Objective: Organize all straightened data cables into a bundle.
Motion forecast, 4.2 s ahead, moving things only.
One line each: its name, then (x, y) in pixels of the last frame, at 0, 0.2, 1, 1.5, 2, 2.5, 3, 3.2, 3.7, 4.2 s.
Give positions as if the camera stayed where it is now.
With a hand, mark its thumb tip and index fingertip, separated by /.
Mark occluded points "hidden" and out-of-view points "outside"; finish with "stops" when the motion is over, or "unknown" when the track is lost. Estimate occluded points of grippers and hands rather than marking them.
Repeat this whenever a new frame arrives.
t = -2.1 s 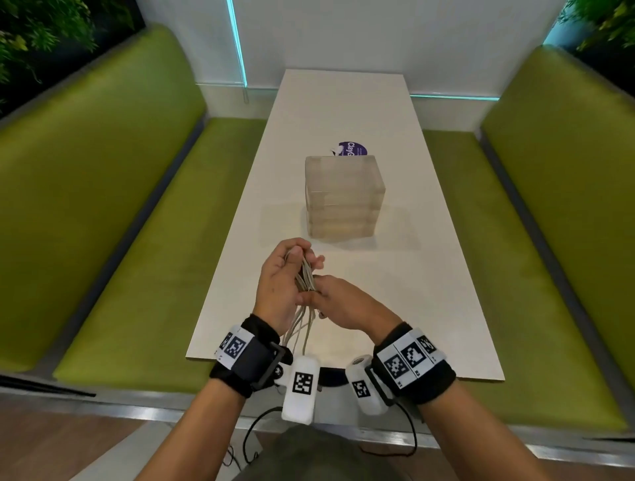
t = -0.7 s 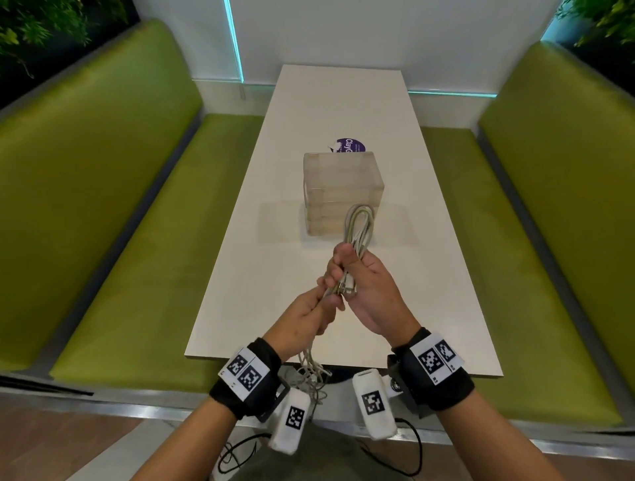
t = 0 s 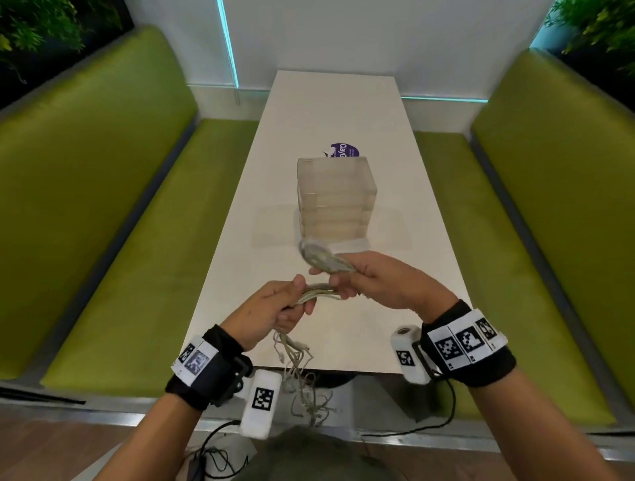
bundle of white data cables: (328, 272) (314, 292) (324, 314) (322, 313) (328, 254) (304, 267) (304, 277) (307, 279) (308, 290) (310, 303)
left hand: (304, 273)/(308, 311) (287, 257)/(324, 315) (334, 316)/(319, 335) (335, 314)/(319, 337) (320, 294)/(320, 306) (283, 257)/(301, 253) (284, 254)/(304, 250) (285, 257)/(307, 253) (322, 265)/(312, 263) (323, 261)/(321, 271)
right hand: (331, 273)/(323, 282) (328, 297)/(320, 310) (327, 328)/(329, 328) (324, 323)/(324, 335) (340, 260)/(352, 269) (311, 280)/(319, 289) (294, 302)/(305, 304) (293, 300)/(305, 300) (291, 314)/(299, 323) (293, 317)/(303, 343)

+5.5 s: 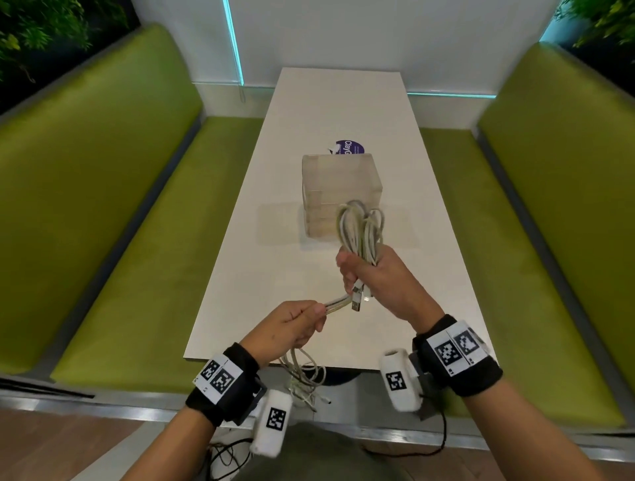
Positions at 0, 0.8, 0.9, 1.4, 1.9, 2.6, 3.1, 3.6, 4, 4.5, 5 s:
bundle of white data cables: (359, 246) (327, 324) (328, 335) (336, 328) (350, 271) (331, 262) (310, 271) (307, 278) (338, 255) (407, 218) (374, 220)
left hand: (323, 305)/(319, 332) (312, 268)/(349, 337) (351, 317)/(349, 343) (346, 340)/(336, 348) (331, 310)/(336, 322) (297, 265)/(313, 271) (293, 253)/(323, 250) (324, 267)/(314, 253) (326, 296)/(309, 252) (291, 310)/(293, 316) (354, 280)/(347, 266)
right hand: (339, 252)/(344, 268) (342, 332)/(346, 329) (345, 332)/(347, 331) (337, 348)/(339, 349) (349, 288)/(366, 299) (324, 269)/(326, 282) (303, 285)/(304, 283) (298, 300)/(295, 298) (320, 261)/(324, 279) (387, 211)/(382, 228) (352, 215)/(349, 230)

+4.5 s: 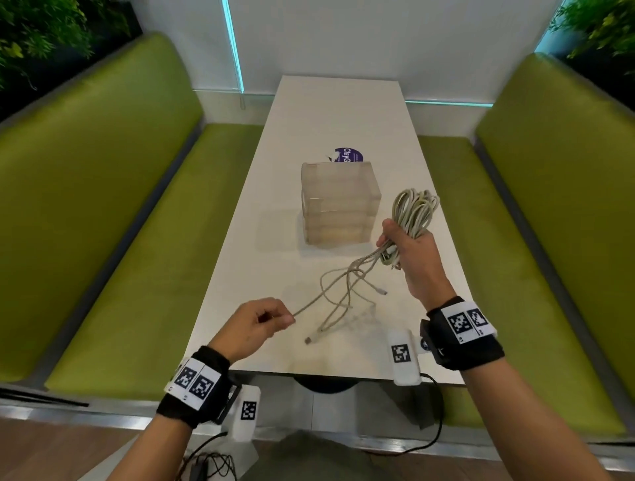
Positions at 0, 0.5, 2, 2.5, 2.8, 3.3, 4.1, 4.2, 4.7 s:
bundle of white data cables: (406, 227) (373, 229) (370, 232) (363, 243) (342, 278) (329, 313) (350, 266) (355, 256) (322, 264)
left hand: (290, 319)/(292, 324) (354, 289)/(347, 274) (335, 264)/(342, 258) (323, 288)/(321, 303) (328, 288)/(335, 299) (353, 316)/(345, 318) (322, 284)/(328, 298) (320, 279)/(324, 295) (291, 248)/(310, 243)
right hand: (387, 220)/(382, 236) (352, 224)/(349, 238) (345, 228)/(343, 244) (340, 259)/(351, 262) (338, 307)/(349, 302) (347, 317)/(348, 312) (350, 279)/(354, 283) (349, 272)/(359, 279) (306, 275)/(308, 261)

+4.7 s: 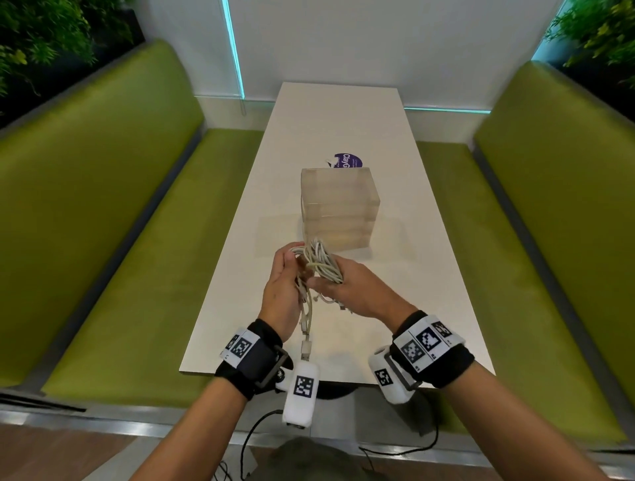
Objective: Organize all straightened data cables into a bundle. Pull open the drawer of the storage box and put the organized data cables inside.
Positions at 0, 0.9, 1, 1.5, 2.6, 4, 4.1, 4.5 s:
bundle of white data cables: (320, 270) (320, 270) (332, 262) (326, 278) (316, 287) (270, 272) (275, 278) (283, 284)
translucent plastic storage box: (339, 207) (339, 207) (339, 207) (339, 207) (339, 207) (325, 243) (328, 249) (334, 251)
clear drawer with yellow handle: hidden hidden hidden hidden hidden (320, 285) (325, 292) (329, 296)
left hand: (290, 253)/(309, 248) (335, 279)/(312, 242) (342, 303)/(319, 260) (316, 290)/(320, 303) (338, 278)/(313, 243) (289, 247)/(271, 242) (294, 255)/(278, 249) (301, 262)/(287, 256)
right hand: (304, 280)/(307, 266) (310, 279)/(307, 274) (316, 270)/(315, 270) (319, 298)/(315, 286) (304, 313)/(297, 299) (351, 264)/(343, 244) (357, 271)/(348, 248) (337, 297)/(333, 292)

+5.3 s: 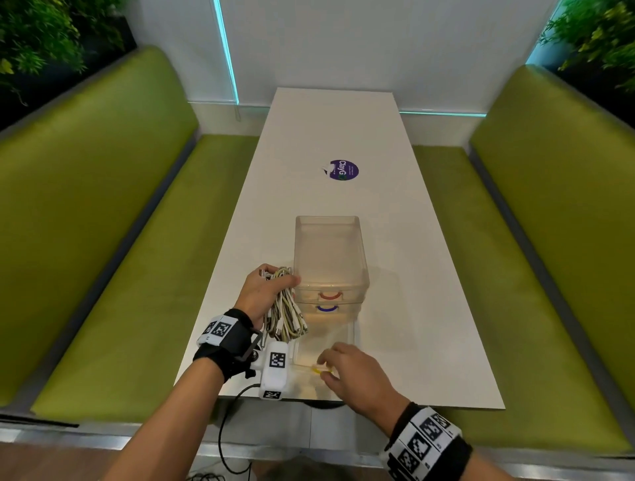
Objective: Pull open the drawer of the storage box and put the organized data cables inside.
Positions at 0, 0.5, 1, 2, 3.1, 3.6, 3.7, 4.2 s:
bundle of white data cables: (283, 304) (278, 310) (315, 326) (316, 335) (331, 338) (326, 334) stops
clear drawer with yellow handle: (323, 345) (322, 361) (325, 366) (325, 366) (336, 353) (331, 343) stops
left hand: (299, 279)/(285, 274) (297, 282)/(280, 279) (309, 293)/(314, 284) (320, 290)/(324, 261) stops
right hand: (324, 370)/(320, 359) (319, 385)/(315, 365) (291, 348)/(293, 303) (330, 349)/(336, 336) (320, 403)/(333, 332) (328, 377)/(326, 328) (337, 380)/(325, 342) (343, 361)/(331, 347)

